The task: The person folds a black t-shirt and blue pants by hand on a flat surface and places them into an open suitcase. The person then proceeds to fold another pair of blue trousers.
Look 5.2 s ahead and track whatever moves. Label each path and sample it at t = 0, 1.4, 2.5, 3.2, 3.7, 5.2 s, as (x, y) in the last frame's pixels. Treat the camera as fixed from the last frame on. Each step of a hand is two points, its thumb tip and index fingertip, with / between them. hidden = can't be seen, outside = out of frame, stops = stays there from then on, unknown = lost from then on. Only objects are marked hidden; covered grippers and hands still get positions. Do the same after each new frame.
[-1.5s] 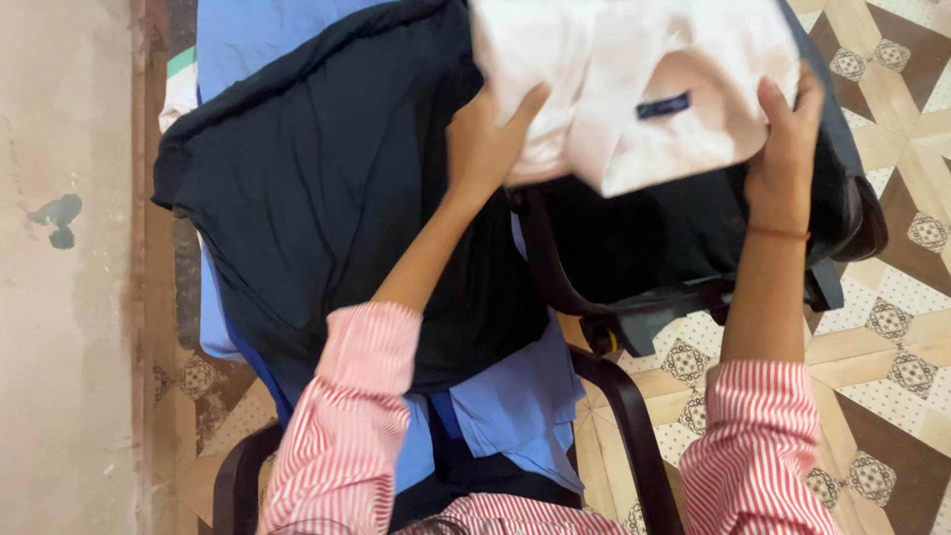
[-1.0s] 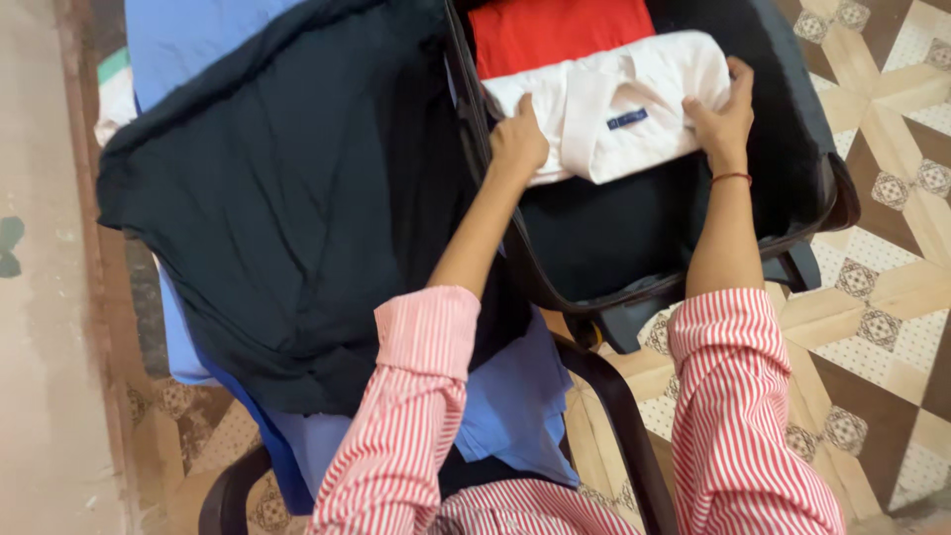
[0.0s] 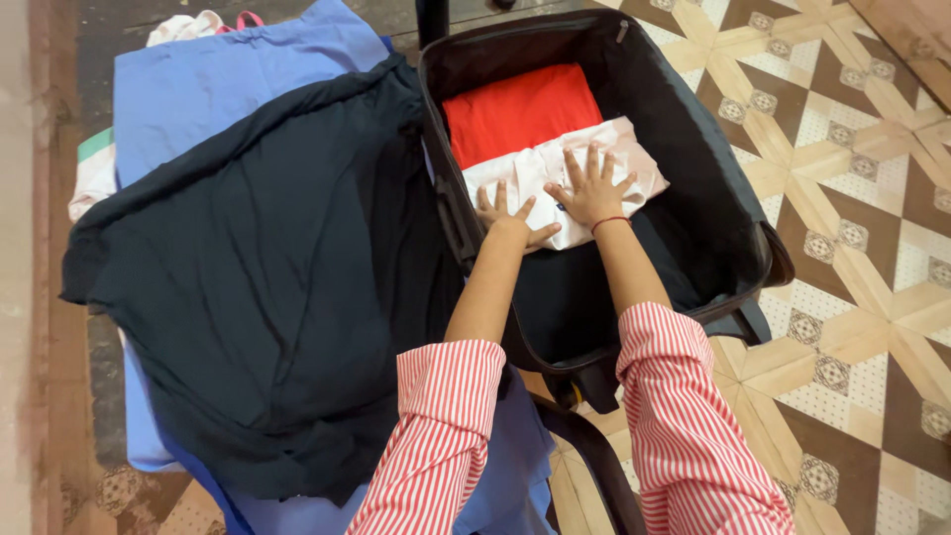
black t-shirt: (275, 290) (275, 290) (275, 290) (295, 289) (277, 331) (268, 319)
left hand: (557, 232)/(530, 195) (344, 340)/(304, 309) (357, 495)/(307, 471) (247, 510)/(246, 490) outside outside
right hand: (547, 190)/(568, 150) (349, 229)/(356, 210) (427, 440)/(435, 405) (489, 349)/(489, 343) (543, 359)/(550, 347) (507, 367)/(500, 365)

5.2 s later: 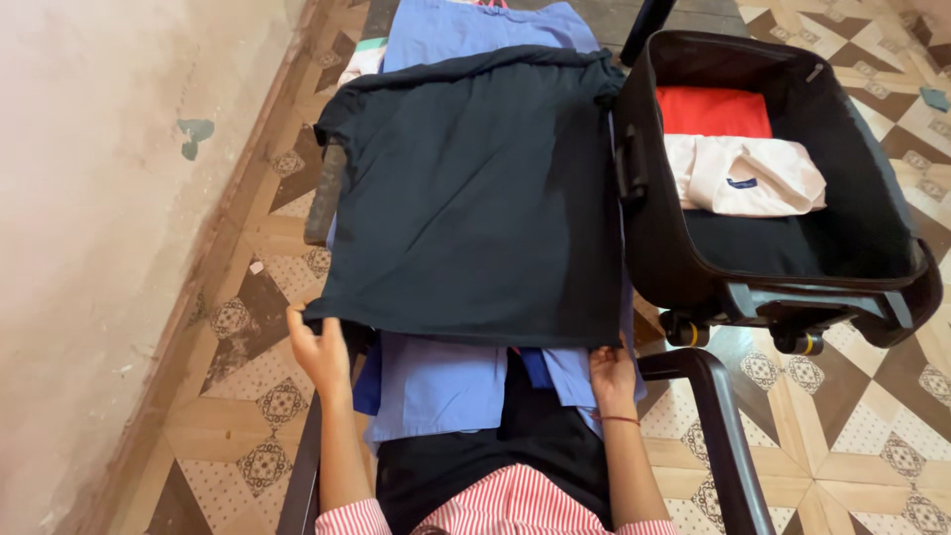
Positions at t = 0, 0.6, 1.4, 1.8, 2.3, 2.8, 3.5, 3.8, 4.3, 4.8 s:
black t-shirt: (475, 201) (479, 211) (503, 237) (484, 250) (483, 250) (488, 260) (482, 247) (482, 247) (482, 247) (472, 251)
left hand: (321, 308)/(315, 304) (299, 327)/(271, 302) (269, 351)/(257, 340) (190, 385)/(176, 371) (210, 387)/(172, 387) (184, 412)/(149, 424) (492, 237)/(486, 219) (451, 208)/(439, 182) (436, 191)/(423, 176) (463, 163)/(459, 145)
right hand: (622, 333)/(619, 326) (637, 333)/(623, 334) (806, 368)/(778, 368) (721, 396)/(726, 382) (747, 385)/(738, 373) (745, 377)/(753, 385) (528, 262)/(544, 230) (503, 204)/(516, 180) (480, 192)/(491, 170) (478, 192)/(491, 170)

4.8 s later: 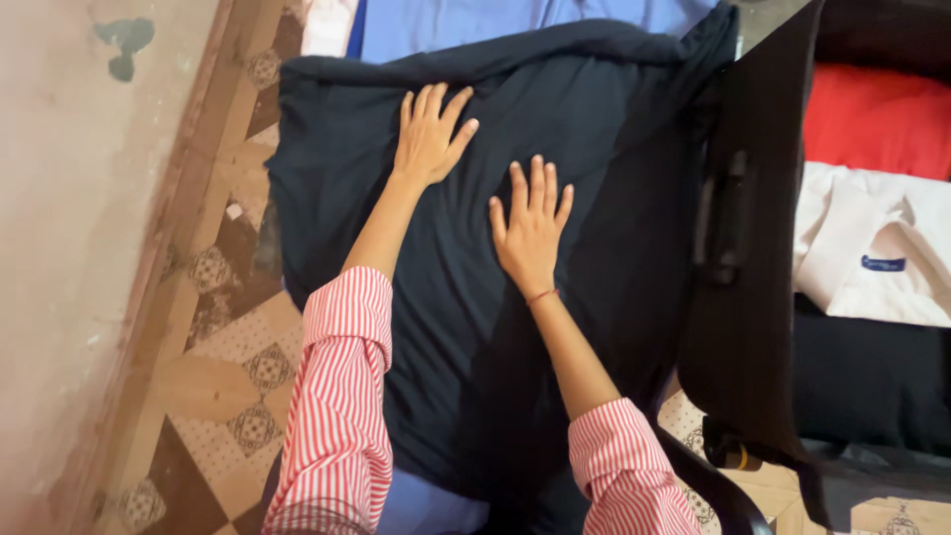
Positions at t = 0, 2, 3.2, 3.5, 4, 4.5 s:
black t-shirt: (483, 253) (488, 215) (489, 288) (496, 323) (535, 302) (535, 392)
left hand: (475, 127)/(469, 91) outside (339, 140)/(328, 146) (465, 284)/(452, 254) (544, 358)/(536, 345) (570, 336)/(577, 343)
right hand: (496, 200)/(517, 165) (496, 218)/(520, 183) (490, 237)/(511, 205) (492, 247)/(506, 221) (581, 332)/(579, 312) outside

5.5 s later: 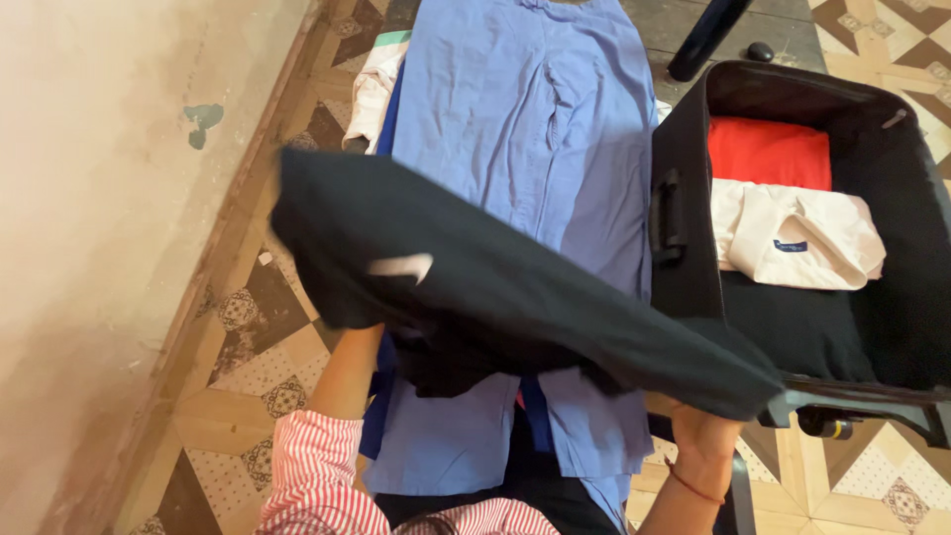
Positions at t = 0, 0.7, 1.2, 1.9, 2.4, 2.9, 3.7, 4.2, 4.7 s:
black t-shirt: (490, 297) (606, 380) (631, 365) (612, 372) (597, 388) (494, 392) (509, 210) (502, 195) (500, 208)
left hand: (349, 227)/(339, 207) (511, 315)/(510, 332) (510, 287)/(550, 347) (590, 399)/(583, 398) (486, 407)/(477, 415) (406, 272)/(390, 271) (385, 137)/(355, 129) (396, 274)/(361, 249) (391, 293)/(361, 286)
right hand: (756, 378)/(721, 340) (723, 343)/(705, 317) (771, 352)/(760, 331) (711, 369)/(712, 358) (770, 363)/(780, 360) (776, 225)/(800, 225) (638, 117)/(668, 80) (579, 312)/(604, 286) (623, 344)/(629, 340)

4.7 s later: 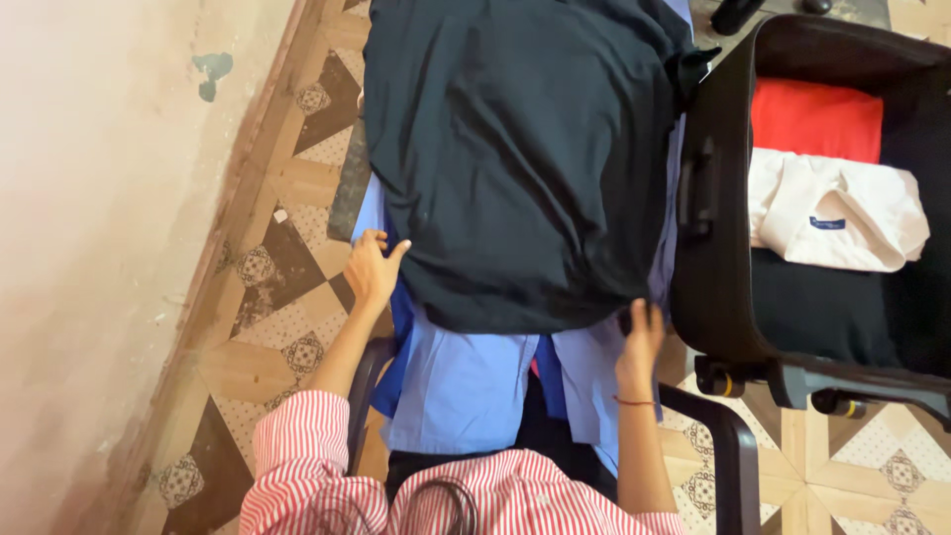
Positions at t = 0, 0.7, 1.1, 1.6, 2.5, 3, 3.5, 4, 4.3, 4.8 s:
black t-shirt: (523, 156) (527, 154) (502, 180) (502, 190) (507, 205) (512, 196) (494, 212) (501, 202) (503, 195) (505, 181)
left hand: (409, 241)/(378, 232) (379, 259)/(385, 269) (277, 284)/(281, 276) (305, 325)/(300, 313) (300, 270)/(286, 257) (531, 228)/(516, 187) (520, 234)/(503, 196) stops
right hand: (640, 301)/(647, 297) (653, 337)/(652, 330) (628, 371)/(627, 353) (636, 383)/(626, 388) (629, 440)/(643, 440) (639, 233)/(642, 231) (671, 123)/(672, 123) (741, 53)/(741, 64) unknown

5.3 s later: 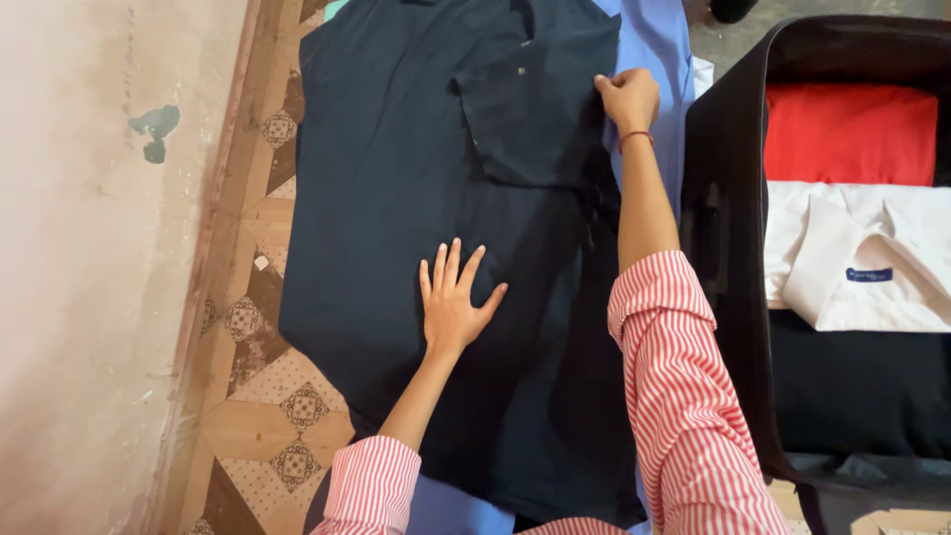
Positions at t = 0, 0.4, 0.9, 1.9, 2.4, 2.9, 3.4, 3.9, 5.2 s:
left hand: (502, 286)/(479, 247) (502, 291)/(480, 251) (502, 294)/(479, 254) (502, 287)/(479, 249) (503, 286)/(476, 248) (466, 269)/(446, 249) (319, 162)/(290, 159) (313, 169)/(314, 180) (317, 140)/(333, 162)
right hand: (601, 72)/(616, 86) (666, 60)/(653, 79) (619, 38)/(637, 35) (516, 73)/(525, 55) (476, 167)/(494, 124) (437, 212)/(445, 176) (439, 215)/(448, 186) (440, 219)/(449, 190) (438, 221)/(447, 194)

